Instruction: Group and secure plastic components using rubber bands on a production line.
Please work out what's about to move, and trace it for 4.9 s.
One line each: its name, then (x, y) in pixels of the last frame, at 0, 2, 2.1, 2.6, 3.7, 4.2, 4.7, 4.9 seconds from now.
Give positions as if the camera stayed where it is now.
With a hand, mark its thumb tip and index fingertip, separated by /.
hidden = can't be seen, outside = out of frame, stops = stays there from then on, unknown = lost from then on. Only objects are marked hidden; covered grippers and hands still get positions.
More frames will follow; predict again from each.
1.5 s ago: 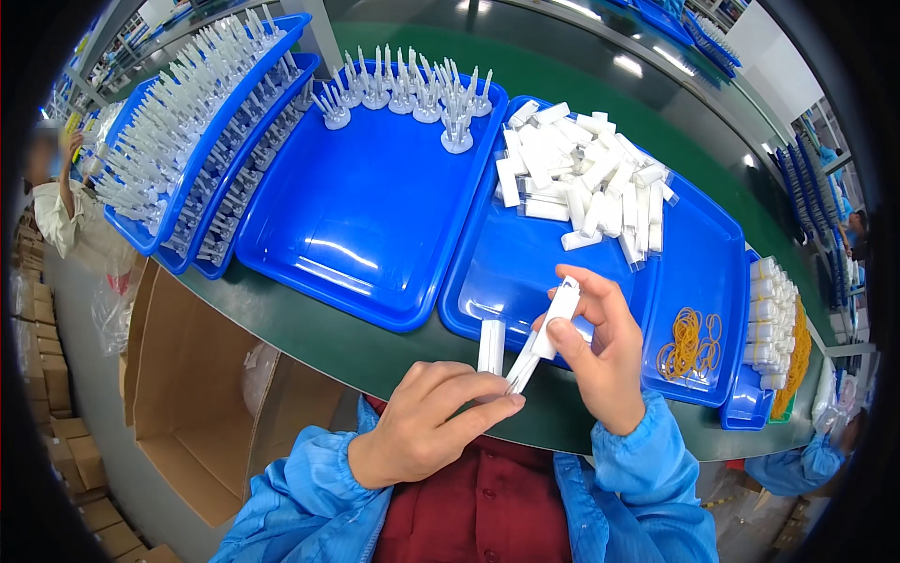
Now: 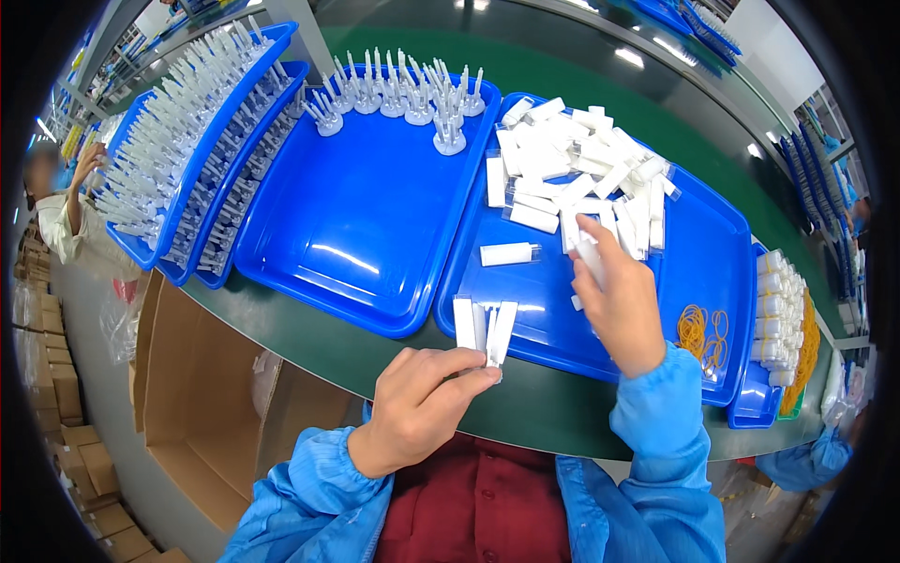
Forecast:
pronged plastic base with white tubes: (485, 335) (482, 396) (486, 408) (505, 394) (527, 365) (540, 426) (511, 356) (544, 386)
yellow rubber band: hidden hidden hidden hidden hidden (563, 356) (614, 323) (614, 336)
left hand: (476, 383)/(492, 375) (526, 406)/(532, 370) (526, 400)/(533, 364) (552, 424)/(533, 412) (573, 389)/(562, 377) (546, 434)/(546, 404) (587, 363)/(571, 298) (573, 387)/(567, 295)
right hand: (577, 269)/(579, 237) (495, 431)/(519, 353) (490, 442)/(518, 357) (680, 346)/(695, 322) (627, 396)/(632, 361) (574, 408)/(573, 326) (717, 312)/(687, 260) (592, 364)/(619, 259)

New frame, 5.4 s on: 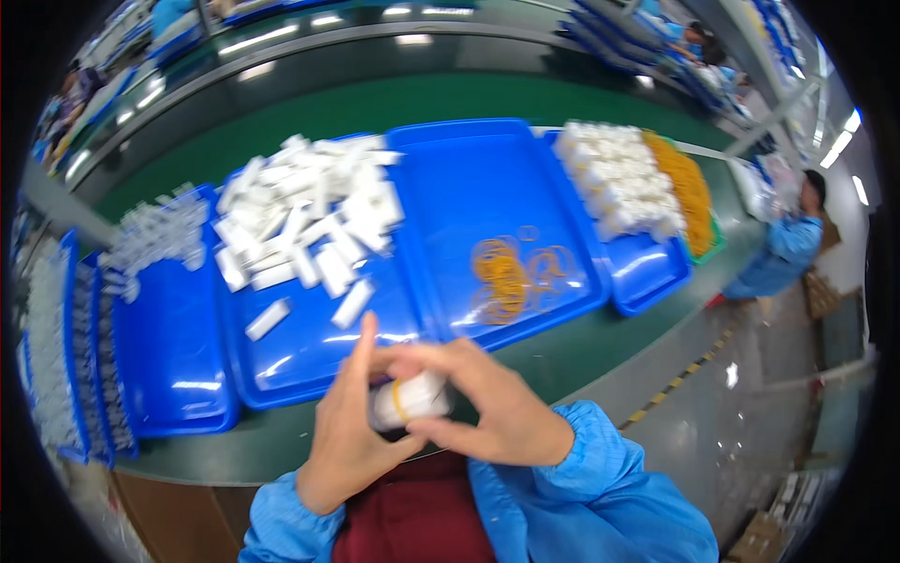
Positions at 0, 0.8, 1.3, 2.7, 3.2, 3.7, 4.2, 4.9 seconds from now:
pronged plastic base with white tubes: (409, 401) (655, 229) (664, 233) stops
pronged plastic base with white tubes: (192, 250) (192, 250) (192, 250) (345, 434) (273, 416) (319, 441) (328, 439) (309, 406)
white plastic tube: (353, 303) (353, 303) (350, 313) (383, 386) (279, 399) hidden hidden hidden
white plastic tube: (267, 320) (267, 320) (267, 320) (267, 320) (267, 320) (351, 359) (335, 441) hidden
left hand: (430, 427)/(370, 320) (354, 400)/(335, 347) (192, 294)/(189, 287) (362, 457)/(353, 439) (296, 438)/(267, 431) (331, 469)/(323, 450) (342, 456)/(312, 443) (329, 438)/(321, 429)
right hand: (430, 414)/(415, 355) (662, 231)/(669, 216) (394, 303)/(368, 290) (365, 352)/(380, 365) (283, 312)/(268, 301) (327, 301)/(346, 338) (310, 392)/(332, 404) (349, 304)/(333, 265)

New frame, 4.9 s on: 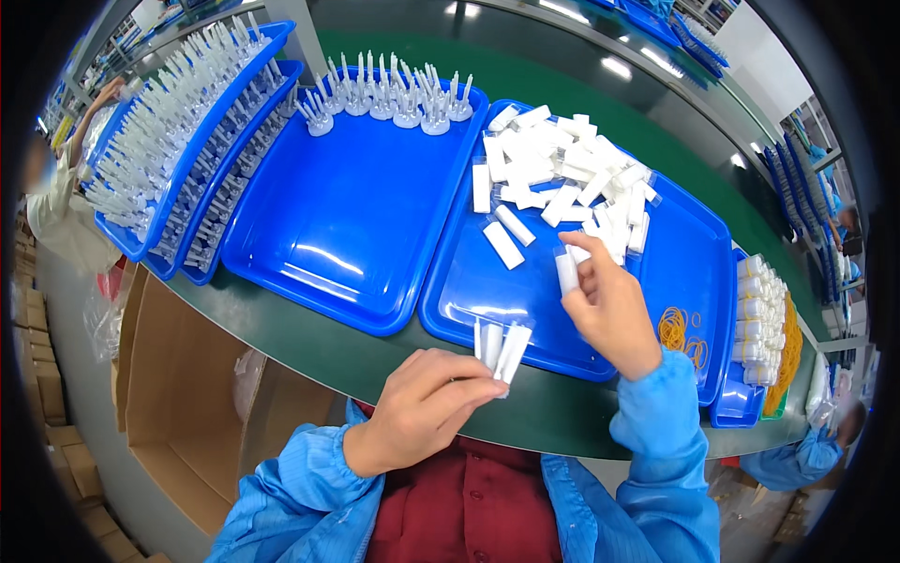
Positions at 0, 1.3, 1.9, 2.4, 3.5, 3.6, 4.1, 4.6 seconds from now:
pronged plastic base with white tubes: (499, 359) (497, 346) (521, 364) (522, 361) (499, 382) (505, 375) (495, 377) (557, 360)
white plastic tube: hidden (584, 256) (562, 295) (536, 359) hidden hidden hidden hidden
yellow rubber band: hidden hidden hidden hidden hidden hidden (710, 326) (593, 353)
left hand: (482, 394)/(500, 386) (482, 382)/(489, 369) (495, 407)/(526, 394) (496, 397)/(504, 372) (531, 414)/(514, 396) (534, 403)/(518, 382) (522, 401)/(507, 393) (593, 389)/(576, 346)
right hand: (569, 288)/(572, 247) (575, 276)/(583, 249) (566, 292)/(570, 253) (522, 370)/(546, 313) (695, 337)/(697, 328) (701, 337)/(703, 329) (715, 337)/(718, 339) (610, 364)/(623, 361)

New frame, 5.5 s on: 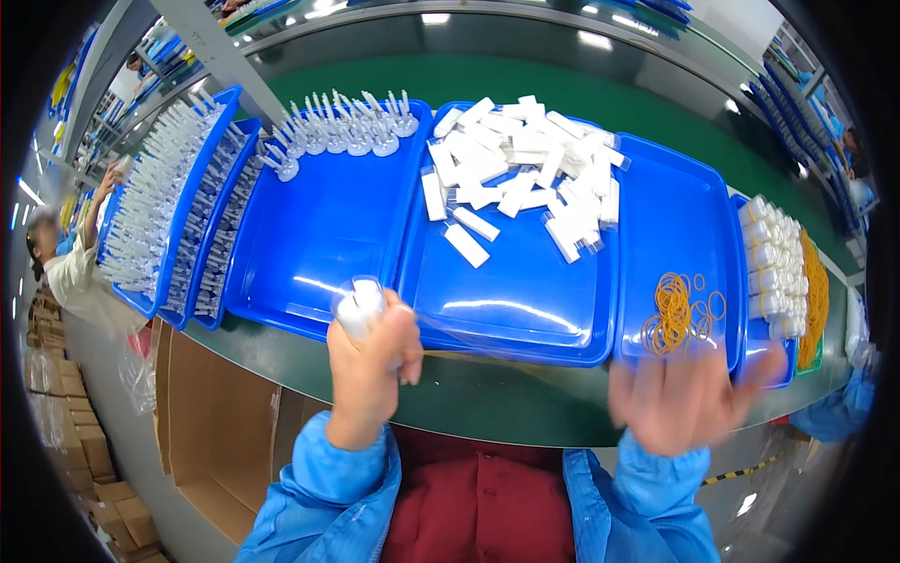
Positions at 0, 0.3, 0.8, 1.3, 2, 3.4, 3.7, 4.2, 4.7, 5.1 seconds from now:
pronged plastic base with white tubes: (361, 310) (503, 418) (499, 385) (516, 385) (483, 372) (519, 404) (520, 403) (536, 440) (568, 385) (791, 351)
yellow rubber band: (506, 358) (537, 353) (528, 349) (514, 375) (507, 420) (516, 404) (520, 404) (518, 431) (558, 387) (789, 351)
left hand: (412, 319)/(403, 316) (532, 414)/(524, 340) (522, 398)/(519, 316) (522, 396)/(500, 290) (494, 363)/(513, 376) (519, 417)/(532, 323) (514, 416)/(534, 328) (535, 443)/(545, 342) (563, 448)/(556, 312) (519, 396)/(524, 325)
right hand: (761, 364)/(665, 340) (538, 360)/(559, 255) (531, 385)/(554, 313) (504, 424)/(533, 324) (525, 490)/(512, 472) (557, 395)/(557, 383) (553, 395)/(558, 384) (560, 381)/(568, 377) (577, 406)/(588, 333) (792, 353)/(808, 346)

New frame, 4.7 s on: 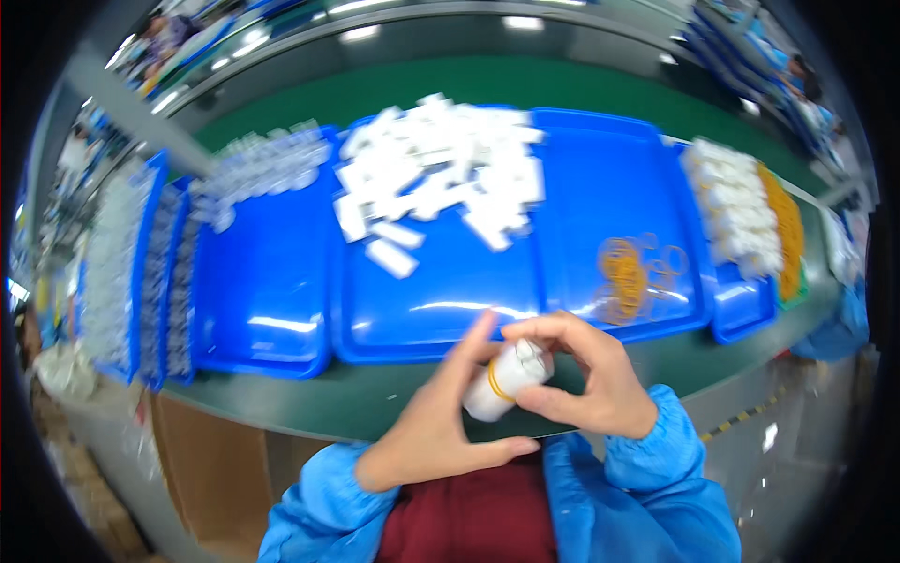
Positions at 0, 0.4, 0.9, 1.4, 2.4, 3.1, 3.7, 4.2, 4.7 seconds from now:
pronged plastic base with white tubes: (506, 380) (766, 281) (748, 260) stops
pronged plastic base with white tubes: hidden hidden hidden (266, 181) (261, 285) (422, 393) (388, 395) (365, 380) (330, 372)
white plastic tube: hidden hidden hidden (480, 221) (508, 282) (488, 302) (453, 351) (412, 350) (376, 338)
white plastic tube: hidden hidden hidden hidden (449, 234) (449, 234) (449, 234) (449, 263) (386, 326)
yellow rubber band: (498, 383) (764, 281) hidden hidden hidden hidden hidden hidden hidden
left hand: (523, 441)/(480, 308) (465, 398)/(453, 328) (457, 390)/(459, 338) (419, 382)/(418, 340) (296, 307)/(289, 290) (450, 416)/(439, 399) (420, 420)/(425, 407) (406, 400)/(393, 387) (379, 391)/(361, 377)
right hand: (521, 399)/(516, 322) (768, 282)/(785, 271) (742, 262)/(760, 243) (497, 243)/(493, 224) (500, 275)/(498, 227) (484, 290)/(469, 254) (444, 368)/(438, 304) (483, 256)/(451, 244) (458, 283)/(434, 265)

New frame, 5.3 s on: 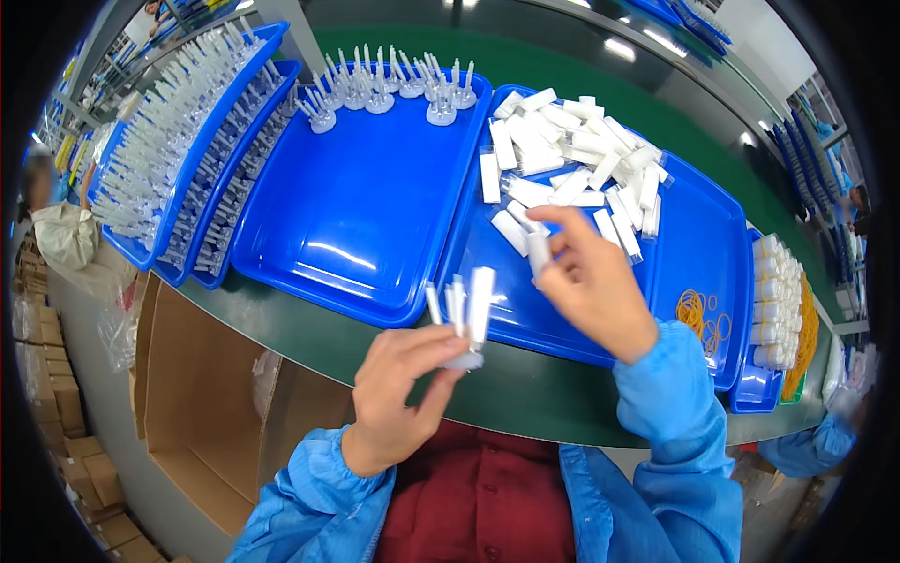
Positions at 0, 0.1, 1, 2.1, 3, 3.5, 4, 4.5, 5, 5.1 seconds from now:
pronged plastic base with white tubes: (461, 328) (505, 354) (534, 359) (551, 380) (545, 364) (495, 312) (533, 336) (541, 352) (551, 341) (557, 339)
white plastic tube: (480, 305) (526, 336) hidden hidden hidden hidden hidden hidden hidden hidden
white plastic tube: (539, 252) (567, 261) (544, 355) hidden hidden hidden hidden hidden hidden hidden
white plastic tube: (607, 229) (607, 229) (607, 229) (593, 336) (552, 384) hidden hidden hidden hidden hidden
white plastic tube: (627, 236) (627, 236) (627, 236) (627, 236) (627, 236) (609, 244) (598, 272) (570, 307) (562, 338) (570, 333)
left hand: (450, 363)/(455, 341) (489, 390)/(501, 370) (511, 391)/(509, 369) (517, 421)/(544, 414) (517, 422)/(535, 403) (489, 364)/(508, 347) (499, 387)/(536, 377) (514, 405)/(552, 393) (512, 389)/(527, 369) (532, 393)/(505, 308)
right hand: (541, 271)/(534, 224) (578, 250)/(566, 220) (546, 350)/(554, 310) (569, 298)/(586, 328) (534, 345)/(562, 352) (620, 268)/(611, 240) (575, 277)/(581, 249) (548, 302)/(559, 264) (529, 352)/(553, 297) (537, 348)/(560, 293)

